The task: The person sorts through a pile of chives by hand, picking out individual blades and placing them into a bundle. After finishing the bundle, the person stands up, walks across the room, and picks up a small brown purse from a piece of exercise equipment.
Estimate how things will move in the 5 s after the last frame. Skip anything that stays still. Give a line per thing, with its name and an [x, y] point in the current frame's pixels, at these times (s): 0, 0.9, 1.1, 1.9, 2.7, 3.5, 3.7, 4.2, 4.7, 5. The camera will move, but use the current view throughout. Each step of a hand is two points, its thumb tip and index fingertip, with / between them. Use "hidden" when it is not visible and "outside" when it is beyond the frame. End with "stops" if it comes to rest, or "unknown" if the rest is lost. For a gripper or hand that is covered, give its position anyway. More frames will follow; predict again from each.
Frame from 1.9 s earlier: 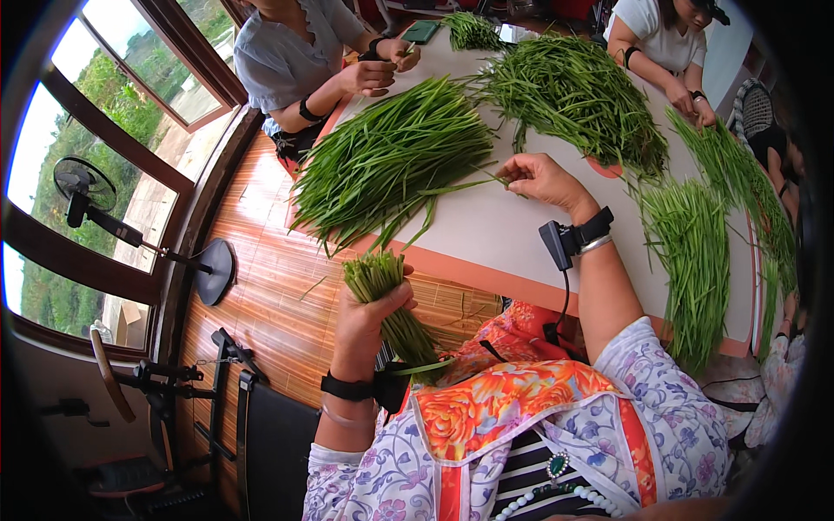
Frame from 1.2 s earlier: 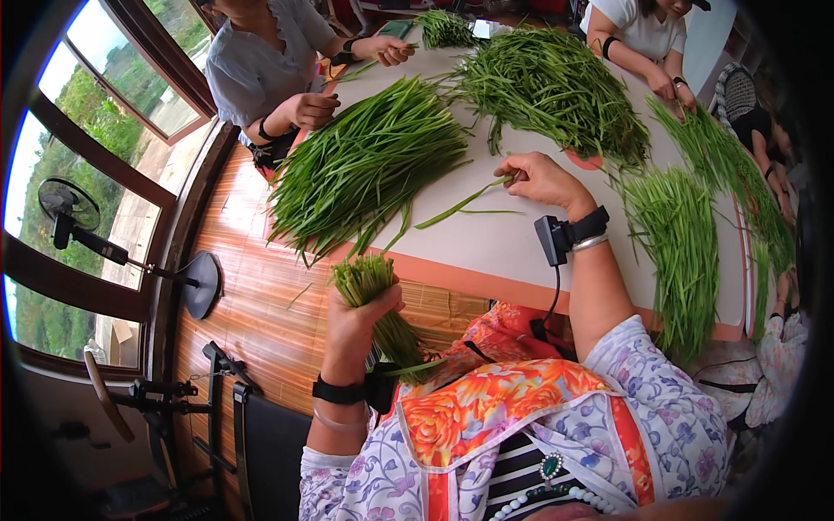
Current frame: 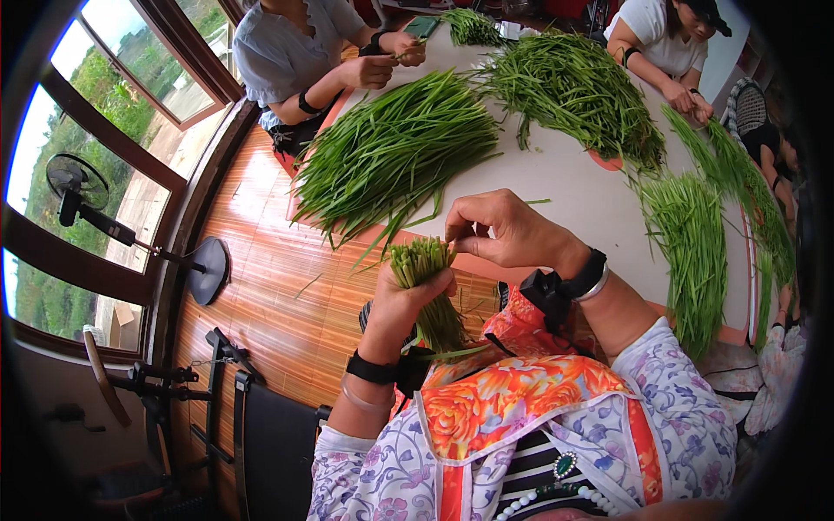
bundle of chives: [429, 287] [420, 282] [424, 283] [428, 291] [446, 277] [338, 320] [398, 303] [425, 291] [420, 284] [422, 278]
chive blade: hidden hidden hidden hidden hidden hidden [468, 168] [471, 173] [485, 151] [501, 280]
left hand: [448, 267]/[449, 255] [435, 260]/[430, 248] [438, 260]/[433, 250] [443, 267]/[440, 259] [466, 255]/[469, 246] [360, 303]/[351, 292] [414, 286]/[412, 283] [444, 278]/[441, 272] [439, 260]/[437, 255] [440, 251]/[444, 237]
right hand: [459, 240]/[454, 230] [499, 151]/[499, 145] [496, 152]/[496, 143] [500, 157]/[500, 148] [472, 235]/[477, 224] [498, 156]/[496, 145] [500, 163]/[503, 154] [509, 167]/[512, 161] [547, 117]/[541, 119] [499, 230]/[498, 227]

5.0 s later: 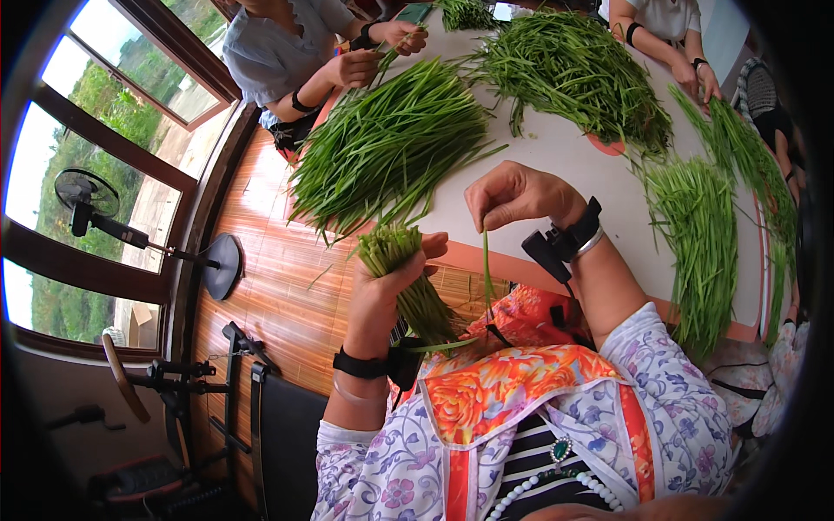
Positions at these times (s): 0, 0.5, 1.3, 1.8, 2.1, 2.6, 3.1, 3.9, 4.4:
bundle of chives: [407, 276] [436, 270] [422, 276] [417, 268] [438, 251] [453, 261] [443, 253] [434, 272] [418, 317]
chive blade: hidden hidden [464, 165] [472, 171] [490, 199] [502, 256] [502, 256] [488, 252] hidden
left hand: [422, 248]/[428, 234] [448, 244]/[449, 239] [438, 248]/[438, 245] [435, 239]/[432, 247] [461, 222]/[462, 224] [482, 236]/[479, 223] [461, 217]/[462, 207] [452, 242]/[451, 235] [440, 301]/[441, 287]
right hand: [484, 225]/[484, 221] [447, 226]/[454, 218] [506, 148]/[508, 141] [520, 151]/[518, 148] [524, 188]/[523, 178] [486, 223]/[491, 210] [502, 201]/[502, 190] [526, 251]/[534, 243] [444, 287]/[444, 273]

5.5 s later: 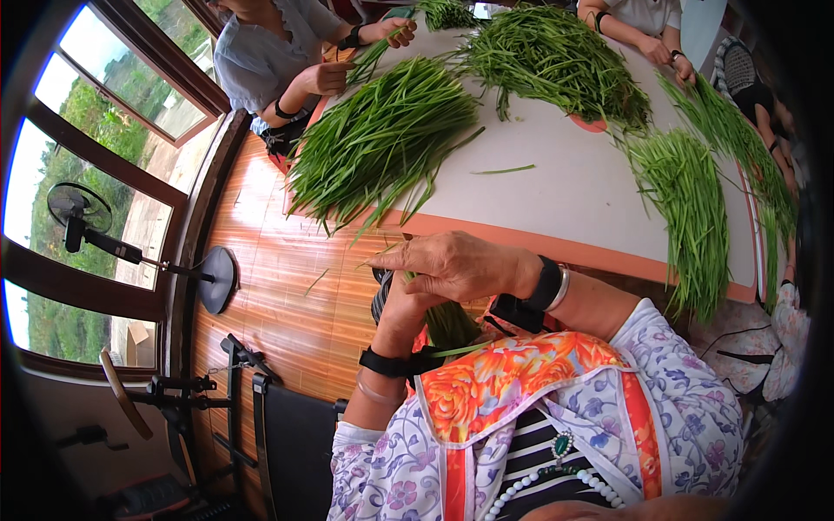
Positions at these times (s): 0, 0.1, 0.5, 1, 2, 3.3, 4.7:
bundle of chives: [446, 320] [449, 321] [421, 280] [411, 260] [404, 271] [443, 270] [434, 274]
left hand: [452, 290]/[441, 252] [450, 292]/[442, 258] [429, 248]/[427, 237] [420, 266]/[407, 208] [395, 237]/[395, 243] [457, 244]/[457, 225] [440, 245]/[440, 233]
right hand: [417, 284]/[384, 262] [416, 281]/[387, 260] [417, 268]/[402, 194] [417, 295]/[405, 264] [477, 124]/[477, 113] [463, 217]/[460, 206] [449, 180]/[457, 177]

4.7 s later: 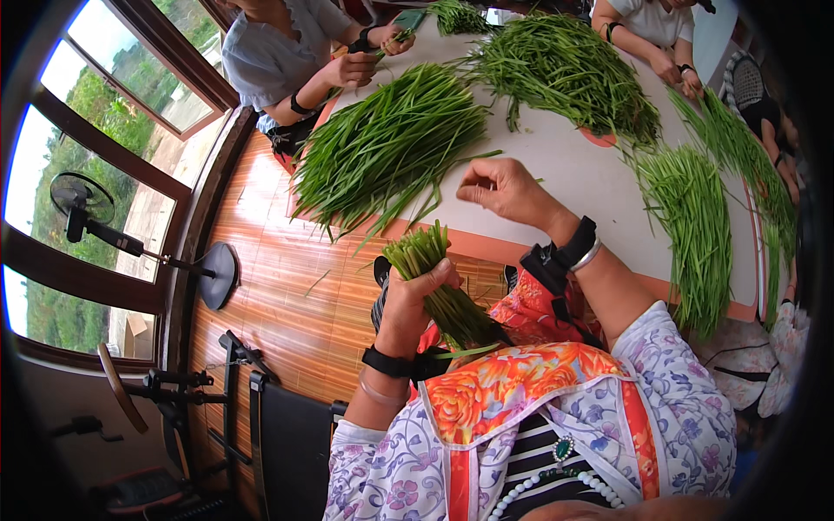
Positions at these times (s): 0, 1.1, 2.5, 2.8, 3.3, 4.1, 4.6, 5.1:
bundle of chives: [439, 287] [434, 277] [428, 284] [433, 276] [454, 262] [405, 282] [401, 296] [369, 282]
chive blade: hidden hidden [477, 172] [474, 191] [485, 237] hidden hidden hidden
chive blade: hidden hidden hidden hidden hidden [468, 165] [506, 186] [471, 252]
left hand: [447, 257]/[448, 244] [463, 273]/[456, 264] [451, 264]/[446, 267] [456, 259]/[450, 249] [478, 256]/[470, 241] [428, 264]/[419, 256] [420, 272]/[415, 270] [387, 257]/[381, 243]
right hand: [459, 191]/[467, 188] [473, 249]/[470, 236] [540, 157]/[530, 158] [532, 184]/[531, 185] [487, 236]/[485, 227] [515, 153]/[516, 148] [542, 184]/[540, 183] [516, 228]/[512, 226]

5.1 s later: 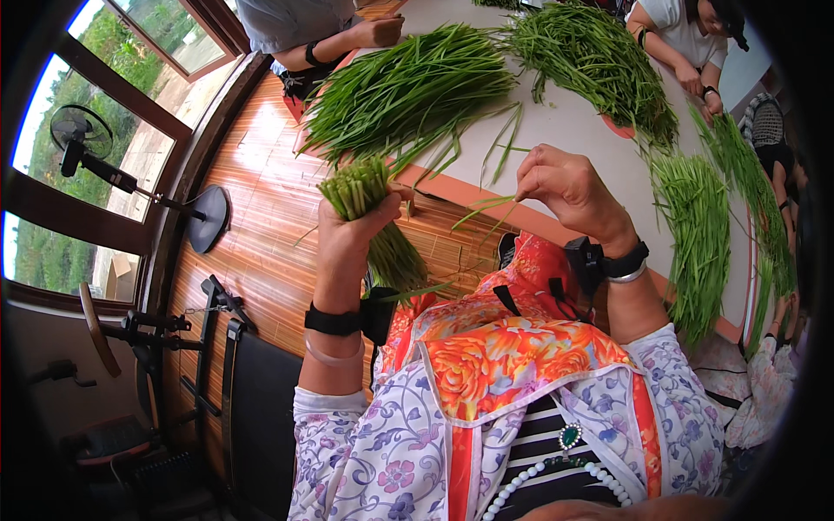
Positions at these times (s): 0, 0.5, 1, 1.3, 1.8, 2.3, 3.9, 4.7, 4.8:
bundle of chives: [374, 221] [434, 231] [414, 230] [422, 236] [438, 237] [437, 240] [431, 250] [444, 248] [442, 252]
chive blade: [482, 206] [457, 194] hidden hidden hidden hidden hidden hidden hidden
left hand: [397, 197]/[392, 183] [456, 209]/[447, 190] [431, 200]/[420, 185] [445, 219]/[437, 202] [464, 223]/[461, 206] [458, 225]/[458, 213] [453, 234]/[447, 224] [472, 256]/[473, 225] [471, 251]/[470, 235]
right hand: [530, 189]/[528, 185] [476, 177]/[481, 168] [469, 194]/[473, 194] [549, 108]/[544, 105] [467, 209]/[476, 198] [474, 189]/[475, 181] [551, 122]/[553, 121] [495, 225]/[494, 217] [489, 220]/[487, 212]

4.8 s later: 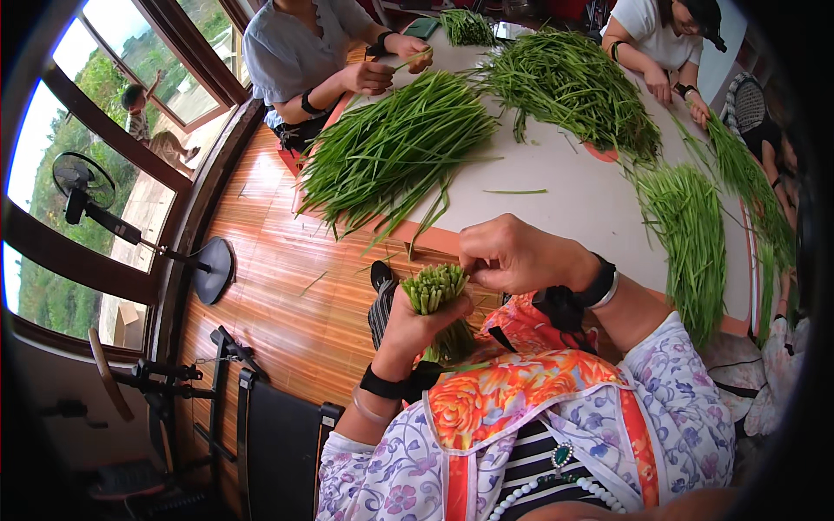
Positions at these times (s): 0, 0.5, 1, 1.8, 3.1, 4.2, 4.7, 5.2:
bundle of chives: [439, 302] [423, 295] [447, 281] [423, 288] [438, 286] [423, 296] [429, 300] [442, 289]
chive blade: hidden hidden hidden hidden hidden [474, 138] [504, 144] [476, 241]
left hand: [466, 298]/[465, 283] [445, 284]/[440, 275] [464, 271]/[461, 257] [448, 283]/[440, 274] [457, 270]/[455, 258] [444, 283]/[437, 273] [449, 287]/[445, 281] [473, 282]/[468, 263]
right hand: [480, 268]/[477, 262] [503, 152]/[505, 145] [479, 235]/[480, 229] [489, 122]/[488, 110] [460, 242]/[463, 229] [505, 131]/[508, 125] [536, 145]/[538, 157] [500, 220]/[498, 216]

